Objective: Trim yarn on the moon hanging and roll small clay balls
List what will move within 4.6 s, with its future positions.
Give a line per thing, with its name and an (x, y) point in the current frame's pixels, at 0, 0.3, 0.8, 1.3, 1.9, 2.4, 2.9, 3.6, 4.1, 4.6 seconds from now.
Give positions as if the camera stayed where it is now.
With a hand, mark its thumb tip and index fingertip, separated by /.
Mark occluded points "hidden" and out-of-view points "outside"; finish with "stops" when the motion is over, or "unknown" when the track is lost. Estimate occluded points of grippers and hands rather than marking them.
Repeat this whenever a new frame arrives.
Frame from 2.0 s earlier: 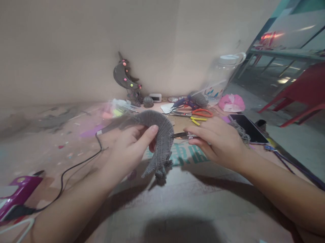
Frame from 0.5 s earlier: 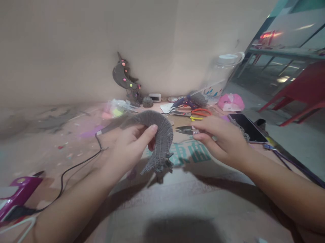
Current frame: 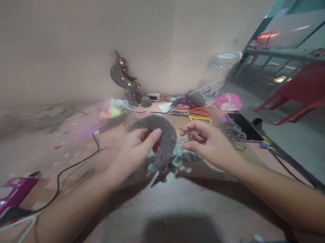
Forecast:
gray yarn-wrapped moon hanging: (166, 132) (169, 134) (164, 129) (162, 127) stops
small metal thread snips: (191, 134) (190, 138) (191, 130) (186, 133) (184, 135) (186, 133) (183, 134) stops
left hand: (162, 129)/(158, 147) (169, 137)/(161, 152) (165, 133)/(159, 150) (161, 133)/(156, 147) (164, 134)/(161, 145) (163, 133)/(159, 145) (164, 134)/(157, 147) (161, 130)/(156, 144) (164, 133)/(160, 144) (164, 134)/(161, 143)
right hand: (177, 144)/(182, 135) (174, 142)/(180, 148) (193, 135)/(185, 126) (189, 137)/(186, 129) (186, 139)/(183, 131) (188, 138)/(185, 129) (185, 140)/(183, 132) stops

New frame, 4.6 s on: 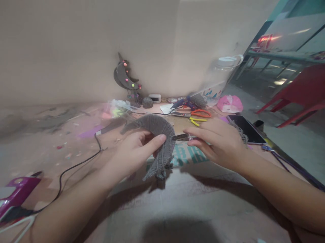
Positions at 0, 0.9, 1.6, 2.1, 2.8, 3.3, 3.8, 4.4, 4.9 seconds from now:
gray yarn-wrapped moon hanging: (164, 130) (164, 129) (163, 129) (162, 126) (170, 133) (171, 139) (180, 149) (196, 140) (185, 120)
small metal thread snips: (186, 138) (188, 137) (191, 133) (200, 119) (196, 131) (193, 139) (196, 133) (200, 112) (191, 135)
left hand: (167, 135)/(164, 144) (166, 134)/(163, 141) (166, 133)/(161, 144) (160, 123)/(159, 140) (167, 133)/(162, 150) (163, 130)/(162, 146) (175, 143)/(175, 145) (172, 145)/(166, 156) (168, 135)/(166, 146)
right hand: (189, 141)/(186, 133) (191, 140)/(187, 134) (195, 138)/(189, 132) (196, 125)/(195, 129) (182, 136)/(178, 137) (178, 145)/(182, 150) (182, 138)/(188, 147) (204, 118)/(198, 117) (195, 143)/(188, 134)

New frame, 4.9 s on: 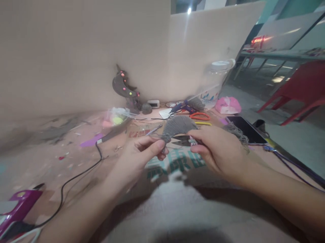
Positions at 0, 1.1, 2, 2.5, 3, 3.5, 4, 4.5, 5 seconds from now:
gray yarn-wrapped moon hanging: (181, 126) (181, 125) (179, 127) (178, 126) (176, 128) (177, 130) (188, 139) (186, 141) (178, 139)
small metal thread snips: (187, 140) (188, 141) (186, 142) (188, 141) (183, 143) (184, 143) (197, 131) (197, 127) (196, 141)
left hand: (165, 142)/(164, 152) (174, 149)/(166, 155) (168, 146)/(167, 155) (168, 146)/(167, 154) (168, 146)/(166, 153) (170, 148)/(167, 154) (161, 143)/(159, 155) (153, 132)/(163, 138) (170, 145)/(172, 144)
right hand: (191, 149)/(185, 139) (191, 148)/(188, 140) (188, 150)/(186, 141) (191, 148)/(185, 139) (187, 150)/(183, 139) (187, 150)/(185, 143) (189, 137)/(185, 130) (184, 137)/(188, 142) (185, 141)/(188, 143)

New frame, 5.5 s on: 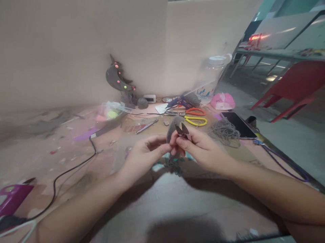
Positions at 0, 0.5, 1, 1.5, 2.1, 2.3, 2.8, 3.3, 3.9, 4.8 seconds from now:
gray yarn-wrapped moon hanging: (174, 130) (159, 123) (157, 124) (159, 125) (161, 126) (161, 126) (160, 128) (170, 138) (168, 137) (166, 137)
small metal thread snips: (184, 133) (188, 124) (178, 133) (181, 132) (174, 141) (175, 141) (182, 130) (191, 135) (178, 134) (186, 130)
left hand: (174, 145)/(175, 144) (157, 128)/(156, 131) (155, 128)/(153, 133) (156, 129)/(154, 134) (159, 131)/(157, 134) (159, 132)/(157, 135) (158, 131)/(156, 134) (170, 145)/(170, 148) (167, 144)/(169, 143) (167, 143)/(167, 143)
right hand: (173, 138)/(173, 146) (180, 126)/(175, 127) (178, 139)/(172, 127) (180, 136)/(173, 129) (176, 143)/(173, 138) (176, 143)/(174, 139) (179, 135)/(177, 127) (176, 136)/(179, 141) (176, 140)/(176, 132) (183, 136)/(180, 126)

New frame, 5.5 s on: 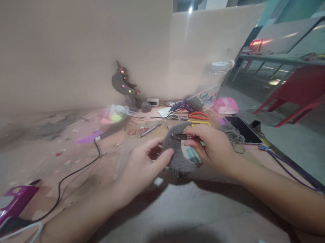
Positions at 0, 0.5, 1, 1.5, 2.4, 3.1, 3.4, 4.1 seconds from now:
gray yarn-wrapped moon hanging: (173, 144) (173, 142) (174, 145) (172, 140) (173, 142) (176, 139) (179, 135) (170, 131)
small metal thread snips: (185, 137) (181, 141) (182, 141) (192, 139) (189, 147) (196, 143) (200, 135) (184, 137)
left hand: (173, 150)/(174, 147) (172, 148)/(175, 144) (174, 153)/(179, 149) (173, 147)/(174, 145) (166, 139)/(166, 150) (183, 160)/(180, 159) (174, 156)/(176, 160) (169, 145)/(165, 149)
right hand: (183, 140)/(181, 136) (180, 146)/(179, 139) (181, 145)/(179, 142) (179, 144)/(184, 145) (179, 148)/(190, 154) (182, 141)/(195, 149) (183, 135)/(192, 142) (185, 143)/(179, 133)

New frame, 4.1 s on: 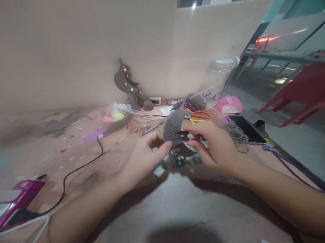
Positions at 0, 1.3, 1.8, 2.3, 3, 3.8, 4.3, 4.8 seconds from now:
gray yarn-wrapped moon hanging: (173, 130) (157, 117) (146, 109) (148, 111) (139, 103) (139, 113) (129, 119) (133, 126)
small metal thread snips: (187, 136) (196, 125) (194, 126) (187, 133) (185, 127) hidden hidden (189, 133)
left hand: (172, 143)/(168, 147) (158, 129)/(155, 133) (147, 120)/(146, 124) (147, 120)/(147, 126) (142, 114)/(140, 117) (137, 123)/(138, 125) (131, 132)/(132, 132) (135, 137)/(137, 136)
right hand: (189, 141)/(182, 131) (186, 130)/(183, 130) (192, 130)/(184, 124) (187, 137)/(181, 129) (187, 127)/(184, 123) (173, 115)/(156, 123) (156, 138)/(151, 129) (132, 91)/(142, 96)

